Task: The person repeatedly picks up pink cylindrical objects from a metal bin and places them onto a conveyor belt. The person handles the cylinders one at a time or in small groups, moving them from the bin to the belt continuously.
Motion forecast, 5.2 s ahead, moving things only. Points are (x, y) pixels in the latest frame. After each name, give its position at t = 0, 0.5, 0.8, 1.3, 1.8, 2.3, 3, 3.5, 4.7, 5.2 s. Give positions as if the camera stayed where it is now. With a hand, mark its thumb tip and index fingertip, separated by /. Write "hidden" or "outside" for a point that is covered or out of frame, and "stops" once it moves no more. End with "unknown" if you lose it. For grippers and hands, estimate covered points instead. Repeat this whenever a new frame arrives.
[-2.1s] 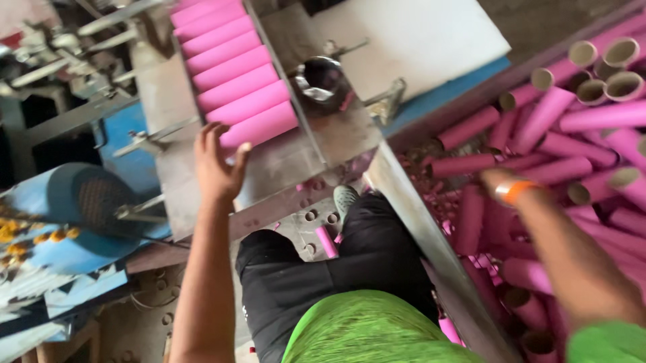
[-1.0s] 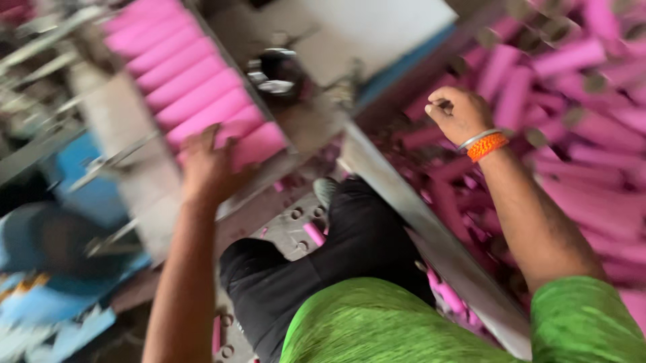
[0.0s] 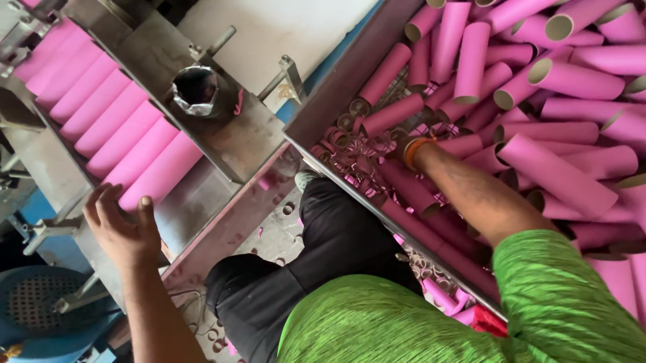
pair of pink cardboard tubes: hidden hidden (401, 74) (176, 173) (188, 175) (150, 186) (143, 159) stops
pair of pink cardboard tubes: hidden hidden hidden hidden hidden hidden hidden hidden (339, 64) (194, 177)
left hand: (151, 194)/(121, 193) (150, 203)/(118, 197) (151, 204)/(120, 192) (199, 213)/(124, 170) (197, 211)/(132, 164) (189, 201)/(157, 177) (150, 199)/(117, 193) (150, 196)/(125, 190) (171, 209)/(132, 189) (205, 213)/(168, 193)
right hand: (399, 162)/(394, 154) (385, 166)/(377, 165) (398, 32)/(395, 27) (159, 142)/(168, 135) (186, 145)/(192, 141) (291, 99)/(290, 91) (464, 158)/(456, 146) (563, 172)/(554, 153) (379, 44)/(364, 38) (250, 119)/(230, 109)

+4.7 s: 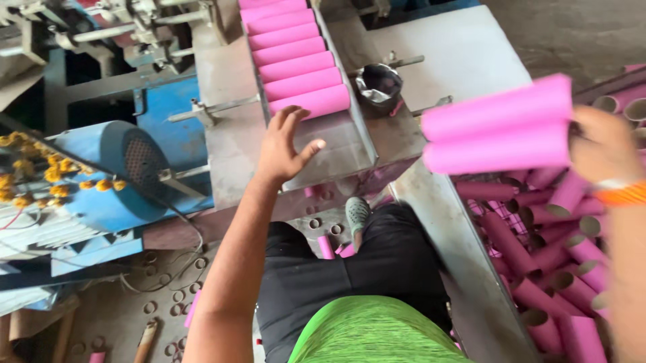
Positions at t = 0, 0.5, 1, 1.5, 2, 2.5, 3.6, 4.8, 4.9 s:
pair of pink cardboard tubes: (498, 127) (329, 135) (315, 116) (305, 86) stops
pair of pink cardboard tubes: hidden hidden hidden hidden (589, 304) (557, 157) (320, 96) stops
left hand: (326, 145)/(307, 111) (323, 166)/(309, 132) (311, 140)/(299, 113) (287, 133)/(279, 116) (303, 137)/(290, 117) (318, 144)/(300, 116) (320, 143)/(302, 120) (326, 144)/(305, 120) (330, 147)/(307, 115)
right hand: (560, 133)/(550, 121) (412, 121)/(404, 104) (553, 283)/(561, 262) (526, 252)/(528, 246) (623, 309)/(610, 303) (597, 144)/(588, 132) (510, 235)/(521, 208) unknown

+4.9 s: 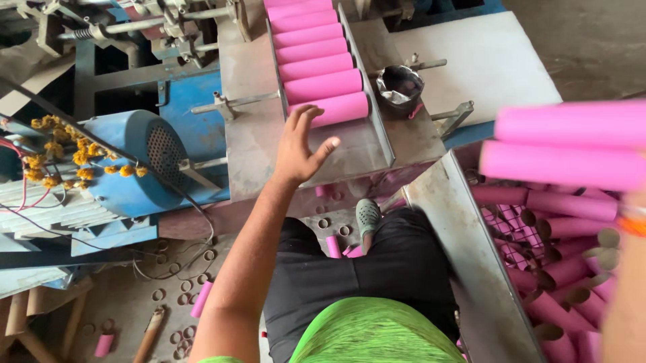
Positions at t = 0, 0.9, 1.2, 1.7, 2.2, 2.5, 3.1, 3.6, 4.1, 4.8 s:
pair of pink cardboard tubes: hidden (331, 125) (331, 105) (331, 105) (331, 105) (331, 105) (331, 105) (331, 105) hidden hidden
pair of pink cardboard tubes: hidden hidden hidden hidden (586, 224) (511, 138) (340, 135) (337, 132) (332, 111) (332, 111)
left hand: (342, 142)/(321, 109) (332, 152)/(328, 116) (317, 131)/(303, 108) (313, 133)/(301, 114) (330, 138)/(318, 113) (339, 151)/(320, 117) (316, 166)/(314, 141) (311, 140)/(301, 117) (287, 135)/(279, 115) (318, 145)/(306, 124)

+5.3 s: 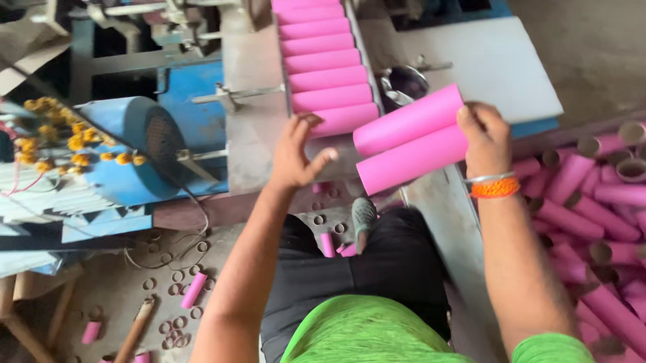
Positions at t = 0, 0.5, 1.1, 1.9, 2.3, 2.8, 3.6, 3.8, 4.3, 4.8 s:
pair of pink cardboard tubes: (412, 140) (347, 127) (333, 122) (331, 95) (331, 95) (331, 95) (331, 95) (331, 95) hidden hidden
pair of pink cardboard tubes: hidden hidden hidden hidden hidden (580, 151) (346, 129) (343, 125) (322, 98) (322, 98)
left hand: (336, 153)/(319, 121) (338, 172)/(335, 132) (322, 147)/(313, 115) (317, 131)/(307, 110) (333, 137)/(320, 110) (323, 125)/(315, 109) (330, 161)/(321, 132) (327, 154)/(318, 132) (300, 135)/(288, 105) (292, 129)/(288, 110)
right hand: (466, 111)/(463, 110) (382, 105)/(387, 112) (551, 210)/(552, 202) outside (521, 267)/(523, 259) (636, 160)/outside (380, 110)/(385, 105) (460, 127)/(466, 121) (625, 313)/(640, 309) (549, 291)/(545, 288)

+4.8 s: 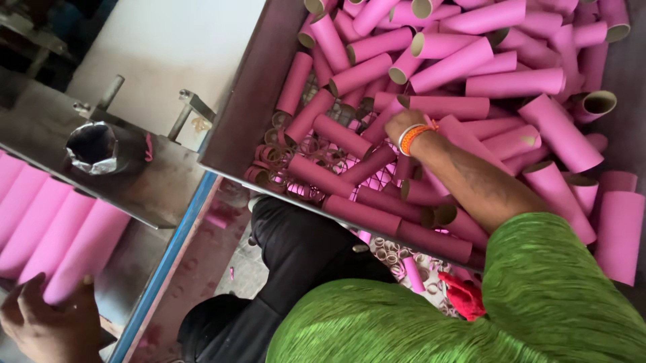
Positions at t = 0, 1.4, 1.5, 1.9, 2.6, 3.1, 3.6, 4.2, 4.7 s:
pair of pink cardboard tubes: hidden (130, 225) (117, 239) (111, 251) (101, 247) (62, 248) stops
pair of pink cardboard tubes: hidden hidden hidden hidden hidden hidden (267, 97) (128, 227) (108, 250)
left hand: (86, 292)/(52, 293) (115, 297)/(70, 295) (135, 293)/(87, 287) (134, 285)/(96, 279) (119, 276)/(79, 277) (98, 282)/(53, 289) (80, 298)/(37, 304) (136, 299)/(80, 287) (113, 308)/(80, 300)
right hand: (397, 128)/(395, 126) (123, 186)/(106, 176) (109, 202)/(98, 194) (208, 137)/(208, 127) (355, 166)/(365, 138) (353, 148)/(349, 135) (292, 80)/(284, 77) (126, 201)/(111, 204) (121, 218)/(98, 222)

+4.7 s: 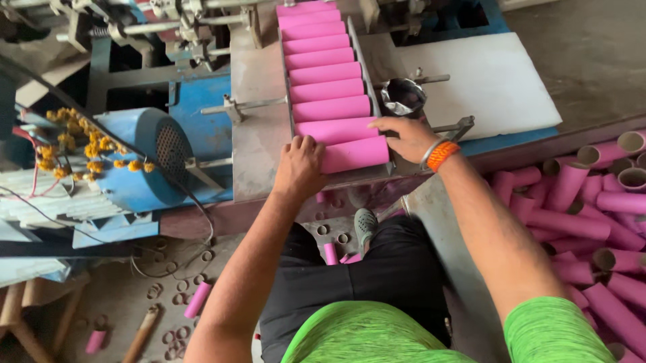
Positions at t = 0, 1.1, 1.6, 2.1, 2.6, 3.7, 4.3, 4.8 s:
pair of pink cardboard tubes: (343, 143) (333, 113) stops
pair of pink cardboard tubes: hidden hidden hidden (579, 201) (429, 136) (337, 139) (327, 114) (327, 114)
left hand: (321, 175)/(320, 151) (338, 157)/(332, 138) (342, 150)/(335, 131) (345, 143)/(333, 124) (347, 138)/(335, 113) (345, 165)/(343, 143) (332, 154)/(326, 136) (341, 149)/(335, 133)
right hand: (388, 141)/(375, 129) (490, 230)/(526, 200) (503, 243)/(520, 231) (617, 217)/(620, 214) (474, 133)/(486, 110) (543, 239)/(545, 232) (526, 275)/(524, 261) (502, 299)/(497, 291)

